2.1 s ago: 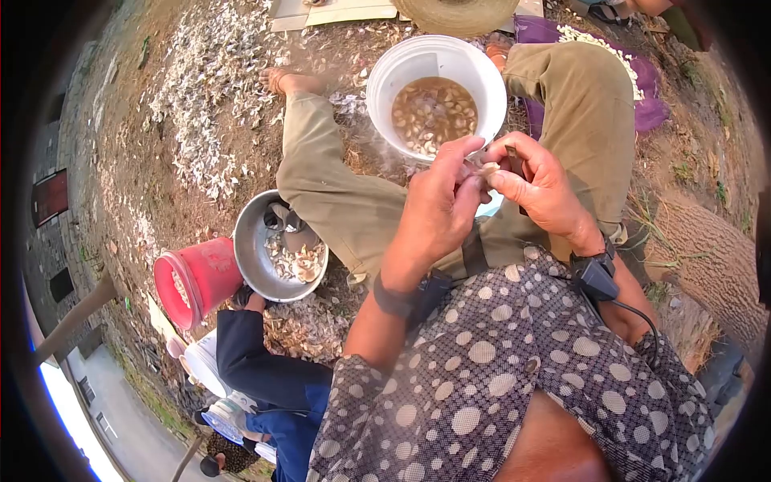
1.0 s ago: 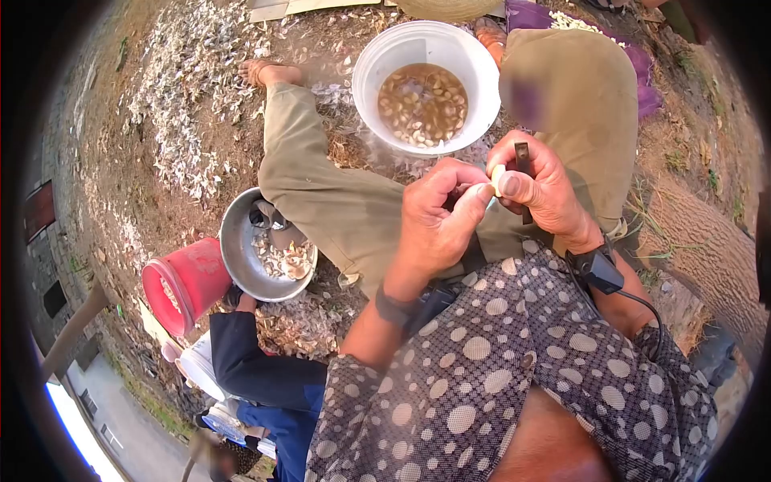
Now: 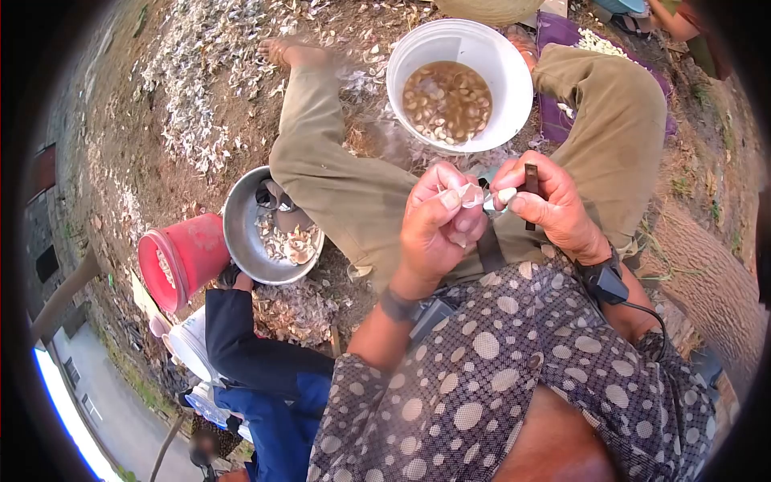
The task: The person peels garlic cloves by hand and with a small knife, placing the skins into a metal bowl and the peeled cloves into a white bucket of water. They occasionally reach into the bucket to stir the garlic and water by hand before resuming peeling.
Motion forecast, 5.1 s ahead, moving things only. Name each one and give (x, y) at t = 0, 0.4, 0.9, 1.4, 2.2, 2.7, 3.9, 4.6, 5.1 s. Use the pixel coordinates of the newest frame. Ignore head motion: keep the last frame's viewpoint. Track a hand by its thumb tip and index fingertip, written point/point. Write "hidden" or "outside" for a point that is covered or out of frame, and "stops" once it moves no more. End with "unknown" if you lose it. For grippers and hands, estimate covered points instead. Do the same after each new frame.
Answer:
small dark knife: (531, 193) (544, 178) (617, 173) (719, 150) (673, 125) (693, 211) (552, 133) (568, 151) (562, 157)
garlic clove: (505, 196) (521, 178) (604, 156) hidden hidden hidden hidden hidden hidden
garlic clove: hidden hidden hidden hidden hidden hidden (508, 137) (538, 153) (535, 152)
left hand: (454, 193)/(460, 194) (494, 190)/(494, 187) (508, 160)/(516, 163) (516, 168)/(505, 158) (470, 120)/(466, 103) (467, 130)/(466, 125) (514, 146)/(511, 113) (521, 158)/(519, 157) (523, 155)/(521, 152)
right hand: (511, 201)/(502, 184) (523, 187)/(524, 170) (616, 163)/(596, 151) (722, 132)/(716, 128) (669, 111)/(659, 109) (687, 205)/(681, 206) (527, 133)/(523, 129) (545, 152)/(545, 141) (538, 159)/(535, 144)

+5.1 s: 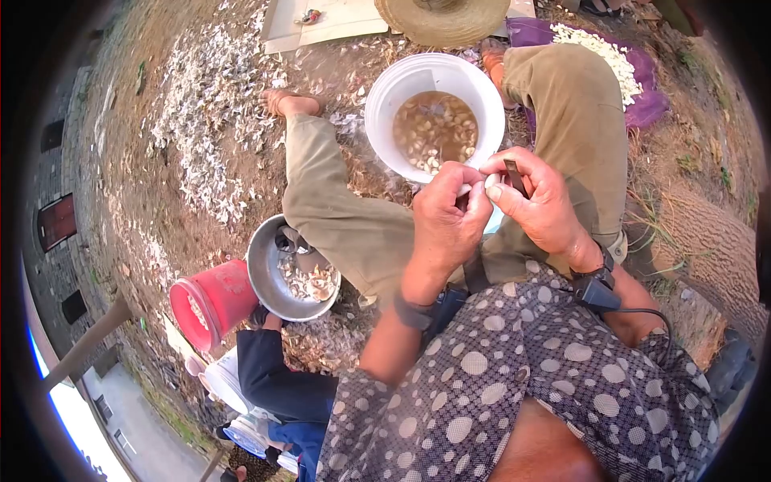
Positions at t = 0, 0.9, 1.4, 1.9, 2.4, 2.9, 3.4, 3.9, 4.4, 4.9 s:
small dark knife: (516, 180) (538, 176) (593, 162) (705, 125) (654, 191) (509, 212) (510, 217) (503, 224) (536, 198) (696, 163)
garlic clove: (490, 181) (515, 164) (575, 139) hidden hidden hidden hidden hidden hidden hidden
garlic clove: hidden hidden hidden hidden hidden (471, 219) (489, 239) (480, 235) (516, 205) (697, 137)
left hand: (480, 185)/(477, 183) (496, 169)/(492, 170) (502, 171)/(500, 173) (499, 184)/(501, 178) (481, 185)/(483, 195) (468, 218)/(480, 197) (477, 251)/(477, 205) (471, 238)/(466, 199) (473, 215)/(480, 205) (430, 216)/(434, 198)
right hand: (492, 187)/(488, 174) (520, 164)/(510, 161) (582, 139)/(574, 135) (702, 105)/(698, 97) (649, 160)/(642, 151) (482, 223)/(484, 214) (496, 240)/(492, 232) (480, 241)/(482, 231) (514, 199)/(516, 192) (703, 149)/(697, 131)

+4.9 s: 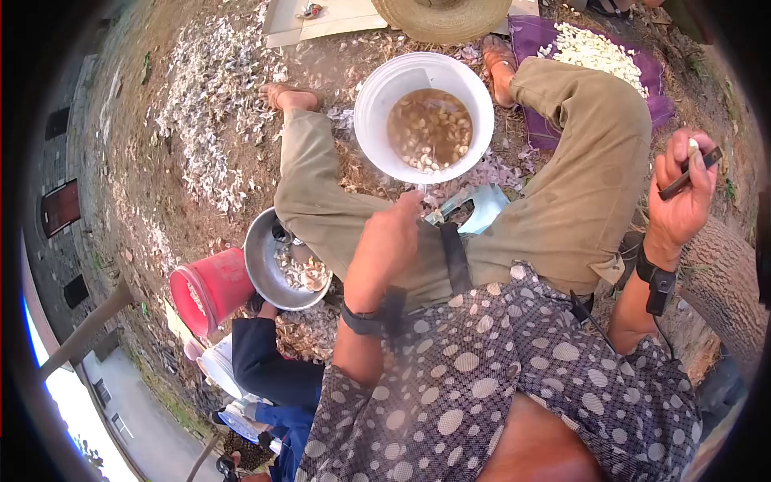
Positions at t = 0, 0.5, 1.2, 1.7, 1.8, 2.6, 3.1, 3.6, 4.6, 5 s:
small dark knife: (690, 174) (675, 114) (689, 279) (685, 247) (684, 239) (654, 141) (543, 198) (463, 182) (483, 187) (472, 188)
garlic clove: hidden hidden hidden hidden hidden (420, 127) (417, 145) (422, 181) (450, 182) (448, 189)
left hand: (411, 215)/(416, 198) (434, 190)/(438, 179) (427, 123)/(425, 96) (417, 143)/(418, 139) (422, 139)/(421, 129) (418, 137)/(419, 118) (421, 149)/(415, 115) (424, 186)/(412, 157) (434, 194)/(435, 177) (436, 198)/(436, 191)
right hand: (698, 159)/(693, 139) (670, 99)/(669, 99) (680, 286)/(677, 285) (646, 358)/(644, 359) (654, 345)/(652, 346) (642, 119)/(637, 110) (520, 188)/(520, 187) (433, 175)/(435, 164) (455, 192)/(455, 170) (449, 197)/(449, 177)

